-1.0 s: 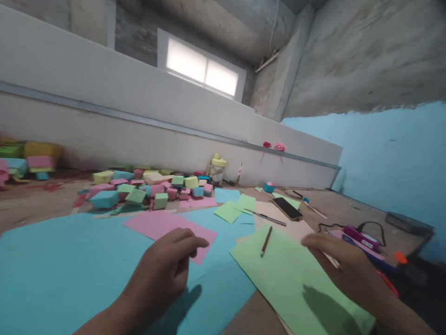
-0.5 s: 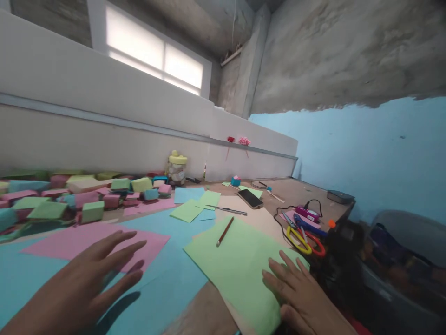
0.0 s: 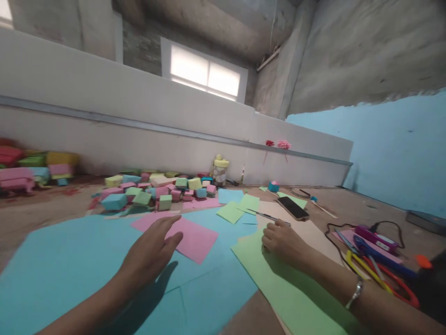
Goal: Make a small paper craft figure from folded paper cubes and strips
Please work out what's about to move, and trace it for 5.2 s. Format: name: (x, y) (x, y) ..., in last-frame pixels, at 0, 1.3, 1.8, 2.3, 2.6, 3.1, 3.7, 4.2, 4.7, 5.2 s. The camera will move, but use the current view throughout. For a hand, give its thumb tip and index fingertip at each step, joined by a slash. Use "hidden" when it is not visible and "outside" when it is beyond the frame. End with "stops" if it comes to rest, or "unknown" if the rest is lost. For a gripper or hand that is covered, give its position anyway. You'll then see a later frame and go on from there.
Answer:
red-brown pencil: (277, 224) (296, 233) stops
wide pink paper strip: (178, 234) (118, 253) (95, 254) stops
small blue paper square: (230, 196) (230, 196) (230, 196) (230, 196) (228, 187) (224, 166) (198, 237) (196, 239) (199, 245) (194, 267)
left hand: (178, 229)/(179, 217) (180, 253)/(171, 235) (180, 255)/(172, 241) (195, 281)/(197, 293) (198, 280)/(197, 289) (185, 246)/(192, 242) (179, 232)/(174, 221) (172, 221)/(170, 226) unknown

